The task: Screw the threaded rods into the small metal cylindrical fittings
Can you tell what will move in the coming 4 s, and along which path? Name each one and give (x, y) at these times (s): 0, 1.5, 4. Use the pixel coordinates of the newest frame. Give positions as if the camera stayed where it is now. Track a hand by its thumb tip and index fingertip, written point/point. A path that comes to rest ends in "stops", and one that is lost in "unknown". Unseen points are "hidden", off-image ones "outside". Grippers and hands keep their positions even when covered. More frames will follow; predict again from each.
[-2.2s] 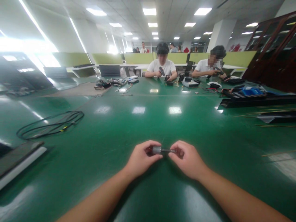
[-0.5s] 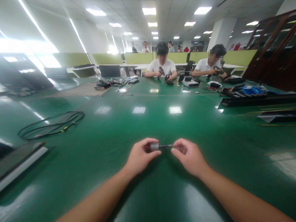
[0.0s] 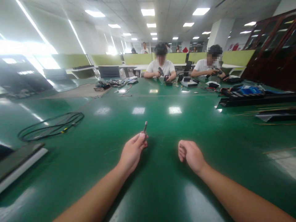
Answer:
metal cylindrical fitting with threaded rod: (143, 135) outside (84, 175)
left hand: (145, 134)/(147, 134) (129, 183)/(136, 178) (98, 174)/(96, 165)
right hand: (180, 141)/(185, 153) (166, 155)/(169, 163) (164, 165)/(167, 174)

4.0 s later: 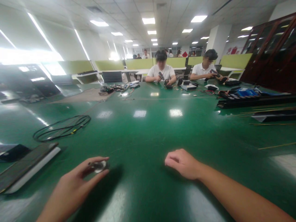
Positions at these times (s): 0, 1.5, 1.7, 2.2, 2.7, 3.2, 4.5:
metal cylindrical fitting with threaded rod: (99, 166) (158, 144) (156, 144) (158, 148) stops
left hand: (107, 168)/(105, 160) (161, 149)/(165, 148) (158, 144)/(163, 146) (164, 162)/(162, 150) (165, 160)/(163, 150) (167, 160)/(166, 148) (168, 160)/(162, 153)
right hand: (165, 161)/(168, 169) (168, 169)/(170, 170) (167, 170)/(170, 170) (167, 171)/(170, 170) (169, 162)/(168, 155) (170, 158)/(168, 154) (168, 157)/(166, 155)

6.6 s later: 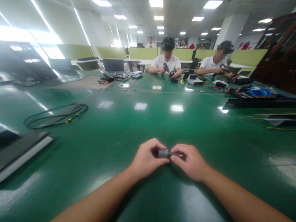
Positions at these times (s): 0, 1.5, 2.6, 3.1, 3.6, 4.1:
metal cylindrical fitting with threaded rod: (165, 154) (164, 151) (162, 148) (161, 147) stops
left hand: (169, 160)/(165, 152) (168, 157)/(164, 148) (166, 154)/(162, 145) (165, 153)/(162, 144) stops
right hand: (172, 157)/(171, 159) (172, 154)/(172, 156) (174, 153)/(175, 155) stops

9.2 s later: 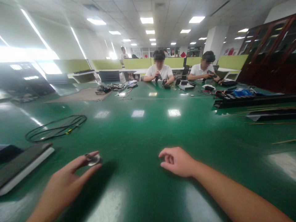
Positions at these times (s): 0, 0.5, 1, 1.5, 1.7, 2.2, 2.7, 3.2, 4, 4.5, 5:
metal cylindrical fitting with threaded rod: (93, 160) (157, 151) (160, 156) (162, 153) (162, 150) (161, 150) (161, 150) (162, 151) (162, 150) stops
left hand: (100, 163)/(98, 154) (161, 156)/(163, 148) (161, 158)/(167, 155) (165, 159)/(167, 151) (165, 157)/(166, 148) (163, 155)/(164, 140) (164, 155)/(162, 148) stops
right hand: (162, 166)/(159, 160) (170, 153)/(166, 149) (170, 155)/(164, 150) (168, 157)/(164, 151) (169, 157)/(163, 150) (169, 155)/(167, 145) (169, 154)/(166, 151) (168, 153)/(165, 151) (167, 153)/(168, 152) stops

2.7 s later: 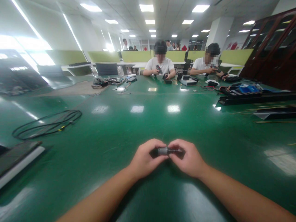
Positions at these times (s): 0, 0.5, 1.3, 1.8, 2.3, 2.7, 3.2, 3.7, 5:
metal cylindrical fitting with threaded rod: (164, 151) (165, 152) (164, 151) (164, 151) (163, 149) (163, 149) (162, 148) (160, 146) (140, 130)
left hand: (167, 156)/(166, 149) (167, 156)/(167, 148) (166, 156)/(166, 147) (167, 155)/(166, 147) (166, 155)/(165, 146) (166, 154)/(165, 146) (165, 153)/(164, 145) (163, 151)/(162, 142) (142, 127)/(144, 128)
right hand: (172, 155)/(169, 152) (172, 154)/(169, 152) (171, 153)/(171, 153) (170, 154)/(171, 152) (170, 152)/(171, 152) (170, 152)/(172, 152) (171, 151)/(173, 151) (172, 148)/(174, 148) (182, 133)/(180, 142)

